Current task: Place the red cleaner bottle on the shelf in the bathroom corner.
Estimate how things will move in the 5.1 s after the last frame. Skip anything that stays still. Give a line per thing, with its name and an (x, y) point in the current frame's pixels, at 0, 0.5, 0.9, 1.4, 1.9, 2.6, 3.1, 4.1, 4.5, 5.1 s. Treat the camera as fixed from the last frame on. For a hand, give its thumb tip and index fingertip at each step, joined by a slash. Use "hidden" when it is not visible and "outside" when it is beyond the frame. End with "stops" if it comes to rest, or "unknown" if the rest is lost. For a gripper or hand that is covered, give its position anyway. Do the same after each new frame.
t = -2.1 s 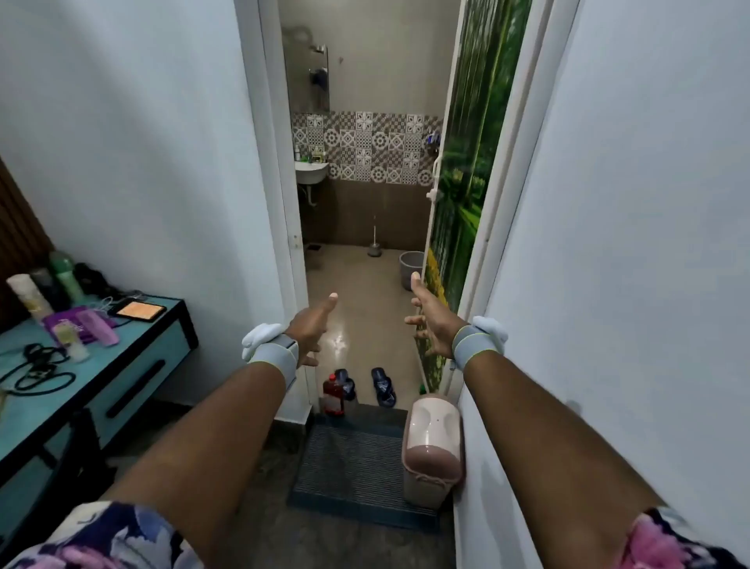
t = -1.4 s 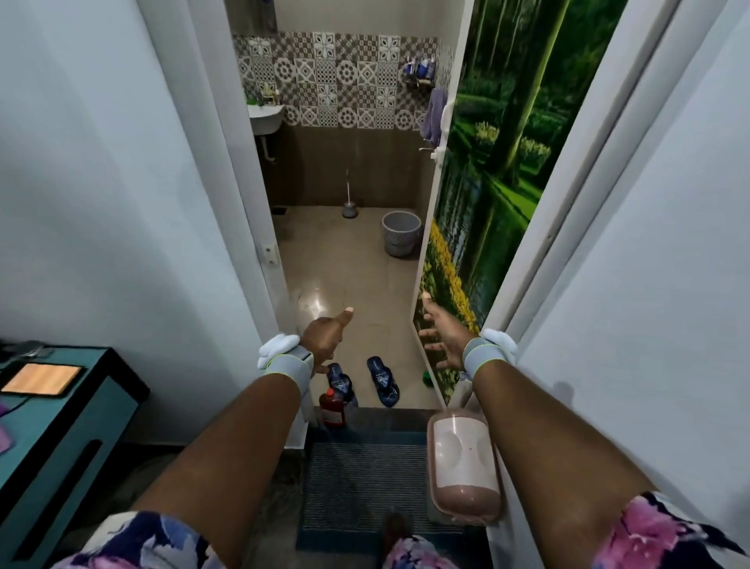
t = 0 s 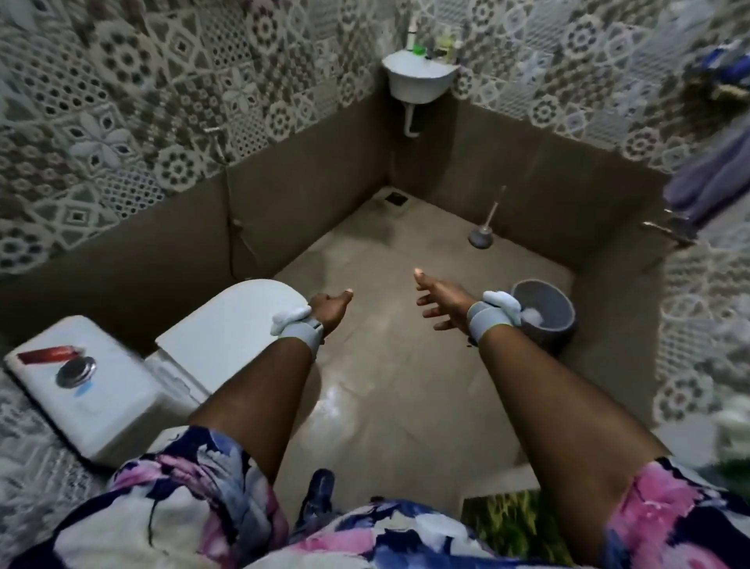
left hand: (352, 285)/(339, 304) (228, 299)/(236, 320) (180, 408)/(193, 433) outside outside outside outside outside outside unknown
right hand: (413, 268)/(412, 290) (258, 267)/(270, 281) (189, 407)/(211, 402) outside outside outside outside outside outside unknown

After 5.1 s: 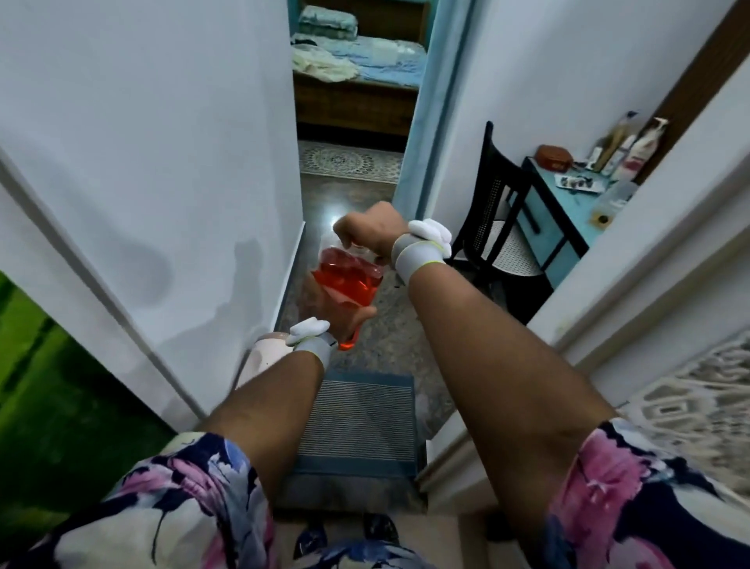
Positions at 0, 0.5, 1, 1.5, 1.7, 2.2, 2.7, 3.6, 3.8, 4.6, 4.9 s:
red cleaner bottle: (348, 282) (396, 383) (547, 530) outside outside hidden hidden hidden hidden hidden hidden
left hand: (379, 306)/(314, 275) (423, 421)/(381, 369) outside/(557, 488) outside unknown
right hand: (342, 240)/(355, 242) (399, 377)/(406, 368) (607, 551)/(603, 529) unknown

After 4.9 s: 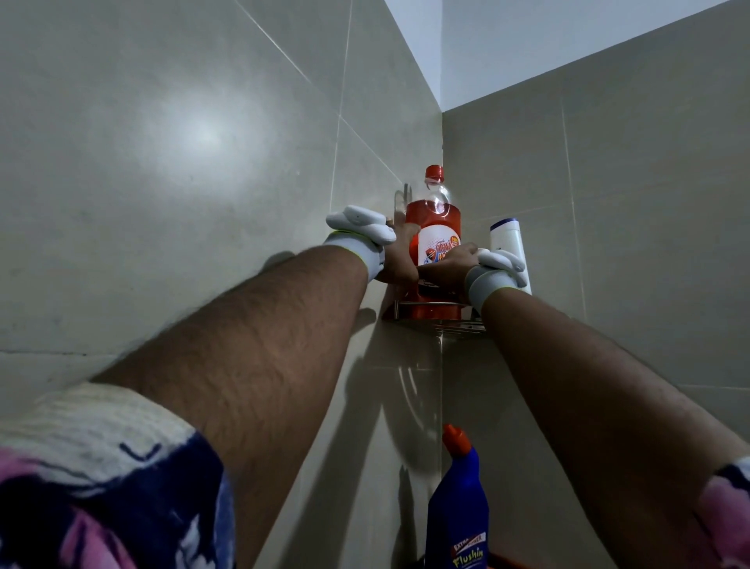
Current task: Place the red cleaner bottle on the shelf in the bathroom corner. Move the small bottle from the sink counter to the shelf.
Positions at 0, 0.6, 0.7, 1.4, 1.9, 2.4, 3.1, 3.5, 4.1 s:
small white and navy bottle: (492, 288) (492, 288) (492, 288) (492, 288) (492, 288) (492, 288) (494, 266) (511, 230) (465, 333)
left hand: (408, 281)/(418, 237) (403, 294)/(415, 247) (402, 294)/(416, 248) (404, 289)/(414, 264) (417, 297)/(422, 266) (414, 297)/(420, 281) (422, 298)/(426, 288) (479, 294)/(445, 266) (495, 427)/(460, 380)
right hand: (405, 269)/(461, 252) (415, 278)/(439, 269) (417, 280)/(441, 269) (419, 269)/(456, 241) (488, 261)/(501, 245) (464, 266)/(477, 245) (471, 238)/(493, 219) (488, 195)/(515, 173) (432, 260)/(478, 231)

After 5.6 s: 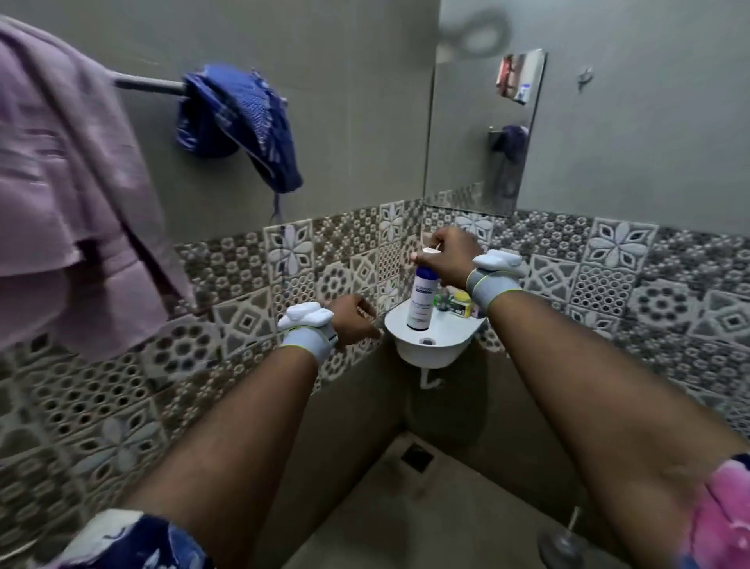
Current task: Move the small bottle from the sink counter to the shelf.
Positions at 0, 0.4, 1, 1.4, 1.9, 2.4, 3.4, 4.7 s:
small white and navy bottle: (423, 292) (449, 255) (425, 276) (415, 282) stops
foam pump bottle with clear cap: hidden (422, 284) (422, 284) (422, 284) (422, 284) (424, 281) (440, 288) (368, 314)
small purple bottle with white cap: hidden (478, 306) (478, 306) (478, 306) (478, 306) (478, 306) (478, 306) (391, 310)
left hand: (385, 329)/(375, 313) (395, 280)/(391, 275) (411, 283)/(407, 282) (409, 291)/(406, 291) (410, 287)/(405, 286) (409, 282)/(407, 281) (453, 284)/(444, 285) (383, 308)/(379, 311)
right hand: (416, 251)/(433, 258) (445, 232)/(457, 234) (424, 263)/(431, 260) (414, 272)/(419, 268) (415, 265)/(416, 267) (425, 269)/(422, 263) (475, 289)/(477, 286) (388, 302)/(388, 300)

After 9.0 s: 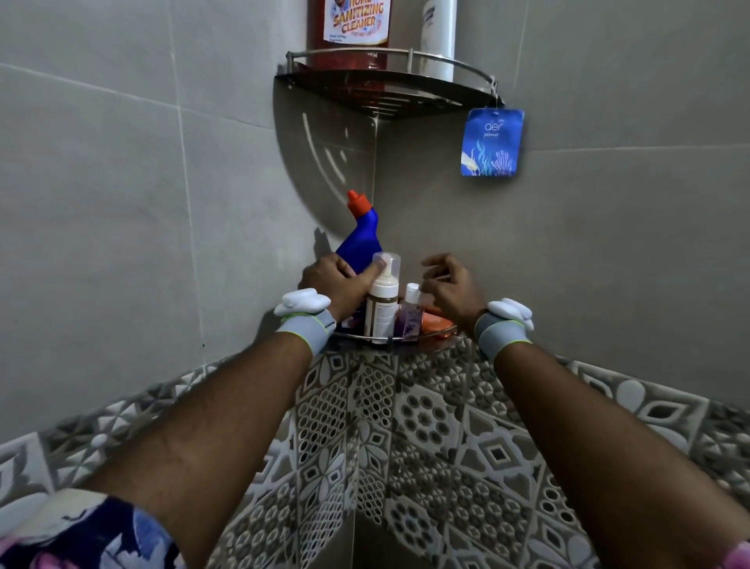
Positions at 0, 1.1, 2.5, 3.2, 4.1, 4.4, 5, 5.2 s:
white body wash bottle with blue cap: (438, 41) (438, 41) (367, 120) (424, 197) (340, 257) (337, 261) stops
left hand: (380, 258)/(352, 278) (323, 144)/(314, 119) (368, 207)/(350, 181) (277, 253)/(295, 176) (276, 238)/(306, 189) (279, 236)/(310, 188) (286, 240)/(316, 190) (290, 241)/(317, 190)
right hand: (424, 282)/(424, 264) (413, 36)/(460, 40) (359, 99)/(381, 64) (415, 190)/(431, 133) (377, 240)/(367, 226) (374, 250)/(364, 241) (380, 213)/(367, 204) (369, 197)/(367, 201)

